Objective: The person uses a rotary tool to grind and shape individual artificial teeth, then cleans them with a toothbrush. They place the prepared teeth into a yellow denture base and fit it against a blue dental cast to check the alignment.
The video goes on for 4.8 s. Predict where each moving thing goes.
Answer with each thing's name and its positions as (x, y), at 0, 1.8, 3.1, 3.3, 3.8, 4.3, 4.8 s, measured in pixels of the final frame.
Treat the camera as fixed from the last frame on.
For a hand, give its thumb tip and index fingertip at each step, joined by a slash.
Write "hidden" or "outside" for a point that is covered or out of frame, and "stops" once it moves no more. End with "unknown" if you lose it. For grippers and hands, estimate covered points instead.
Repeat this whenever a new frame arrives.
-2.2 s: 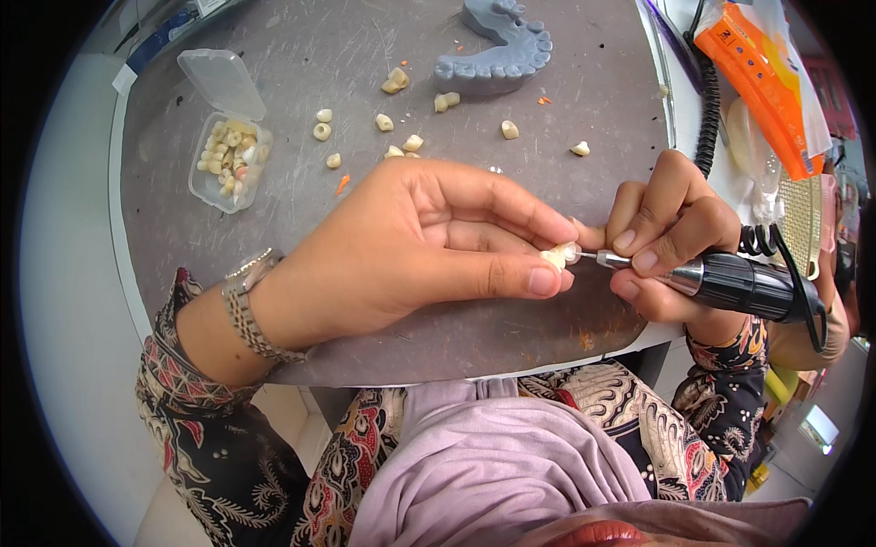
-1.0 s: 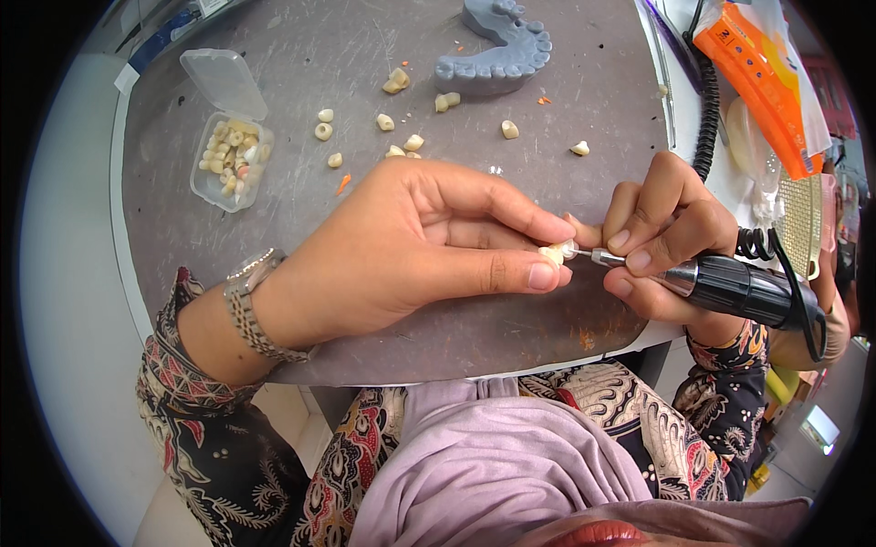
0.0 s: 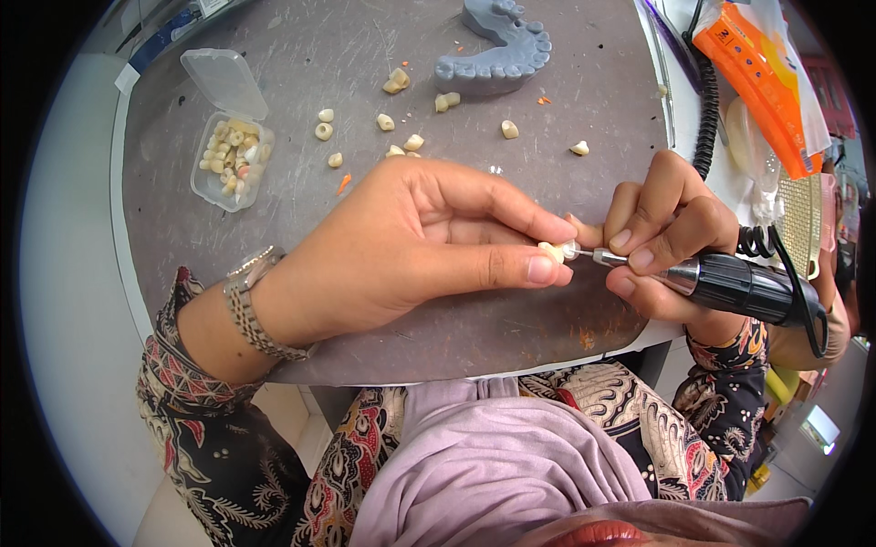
ivory three-tooth dental bridge: (557, 252) (546, 210) (556, 264) (557, 264) (558, 259) (568, 272) (576, 269)
left hand: (533, 266)/(565, 233) (534, 220)/(562, 162) (519, 287)/(581, 228) (519, 286)/(579, 229) (519, 284)/(578, 224) (523, 297)/(574, 238) (543, 314)/(586, 234)
right hand: (610, 277)/(646, 266) (631, 270)/(670, 253) (594, 308)/(644, 286) (595, 312)/(644, 286) (600, 308)/(648, 280) (611, 312)/(655, 291) (604, 322)/(652, 289)

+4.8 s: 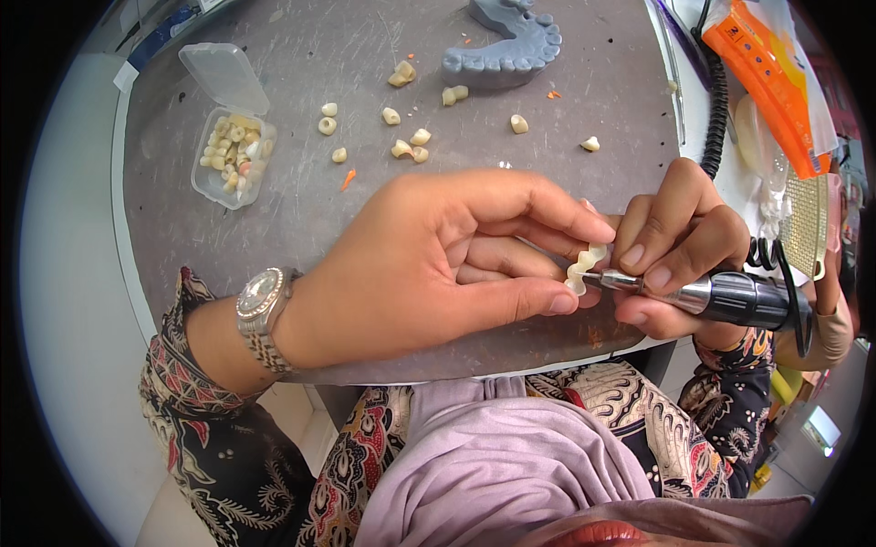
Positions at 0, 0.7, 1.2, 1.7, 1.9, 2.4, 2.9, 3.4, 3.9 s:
right hand: (611, 321)/(660, 288) (605, 319)/(655, 290) (606, 321)/(655, 291) (607, 320)/(656, 287) (608, 320)/(658, 286) (611, 322)/(659, 287) (611, 322)/(661, 287) (626, 309)/(671, 278) (621, 311)/(662, 281)

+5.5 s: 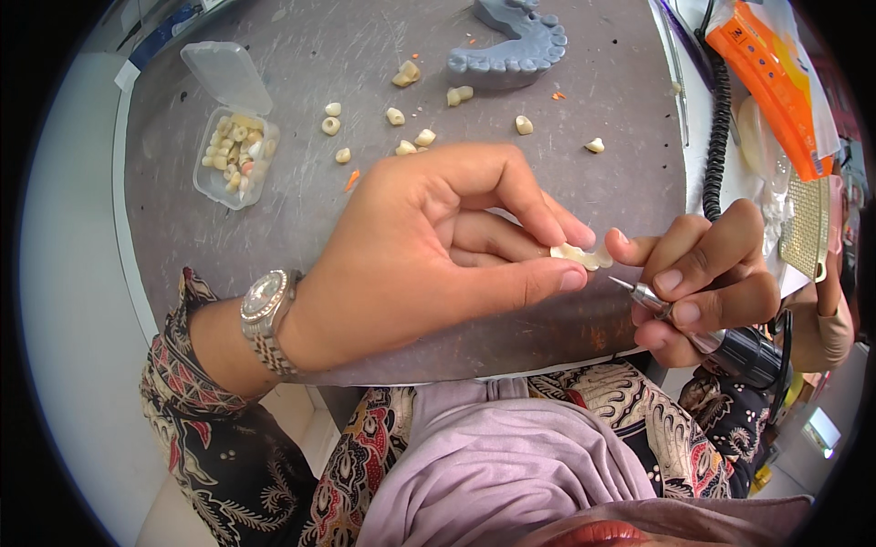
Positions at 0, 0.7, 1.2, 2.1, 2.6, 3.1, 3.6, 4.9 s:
ivory three-tooth dental bridge: (580, 257) (589, 261) (584, 237) (585, 270) (588, 274) (586, 253) (583, 259) (579, 263)
black and silver rotary tool: (712, 336) (709, 316) (722, 305) (720, 302) (723, 302) (735, 302) (732, 309) (719, 302)
left hand: (547, 281)/(545, 235) (566, 308)/(609, 192) (561, 289)/(586, 193) (551, 321)/(582, 238) (554, 327)/(589, 240) (565, 315)/(596, 194) (566, 321)/(595, 225) (570, 316)/(594, 233)
right hand: (626, 334)/(679, 324) (620, 309)/(667, 290) (639, 298)/(691, 280) (629, 309)/(681, 284) (634, 320)/(686, 287) (650, 320)/(709, 288) (642, 322)/(700, 292) (627, 310)/(678, 284)

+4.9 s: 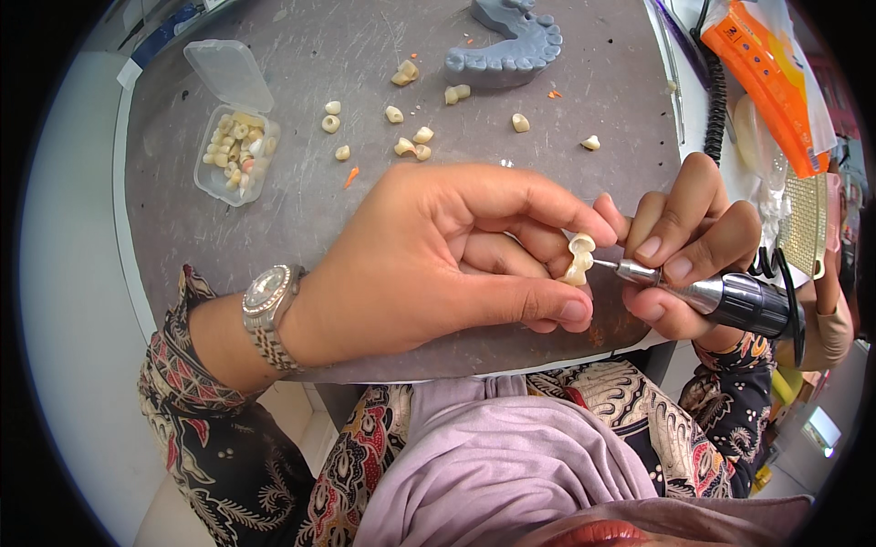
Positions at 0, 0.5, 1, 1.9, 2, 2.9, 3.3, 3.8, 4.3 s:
black and silver rotary tool: (720, 297) (721, 296) (717, 299) (716, 299) (719, 294) (712, 292) (712, 291) (717, 294) (707, 282)
right hand: (628, 307)/(679, 279) (627, 303)/(679, 278) (622, 306)/(675, 280) (620, 308)/(673, 278) (621, 308)/(675, 278) (613, 306)/(665, 277) (615, 305)/(664, 277) (629, 295)/(672, 272) (613, 289)/(656, 265)

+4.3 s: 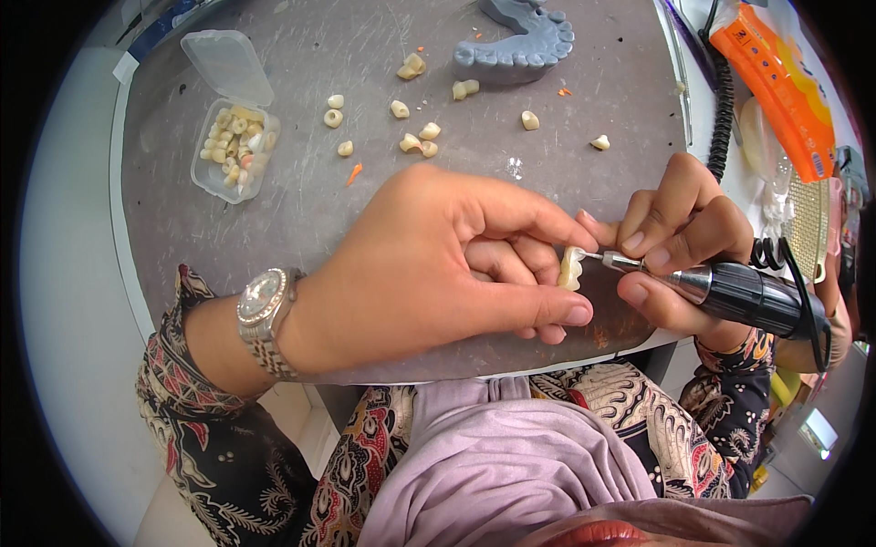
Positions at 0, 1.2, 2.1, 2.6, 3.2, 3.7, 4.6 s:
black and silver rotary tool: (713, 286) (711, 271) (712, 267) (713, 273) stops
left hand: (564, 320)/(587, 242) (567, 315)/(579, 246) (569, 316)/(581, 247) (572, 312)/(582, 249) (577, 309)/(585, 242) (576, 309)/(588, 242) (570, 299)/(587, 241)

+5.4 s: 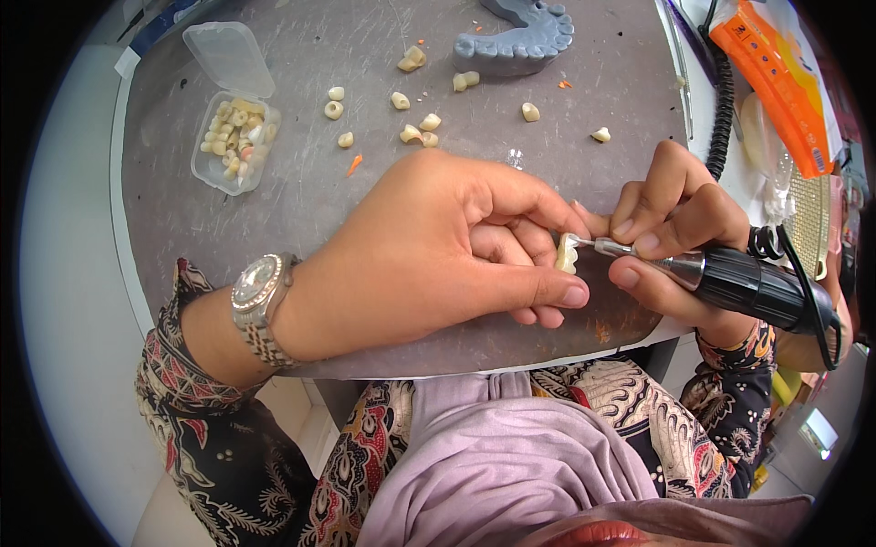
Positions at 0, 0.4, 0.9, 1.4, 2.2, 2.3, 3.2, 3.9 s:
ivory three-tooth dental bridge: (567, 253) (565, 255) (566, 255) (569, 251) (557, 204) (556, 199) (542, 134) (547, 135)
black and silver rotary tool: (708, 273) (708, 276) (705, 277) (705, 268) (783, 179) (761, 126) (683, 89) (683, 89)
left hand: (568, 292)/(584, 234) (566, 295)/(582, 237) (562, 296)/(581, 243) (566, 289)/(586, 237) (548, 234)/(583, 183) (547, 228)/(580, 180) (546, 160)/(560, 123) (552, 127)/(553, 114)
right hand: (613, 269)/(651, 252) (614, 274)/(654, 256) (611, 276)/(654, 257) (609, 273)/(651, 251) (703, 162)/(725, 180) (690, 118)/(706, 135) (757, 71)/(757, 66) (649, 25)/(646, 18)

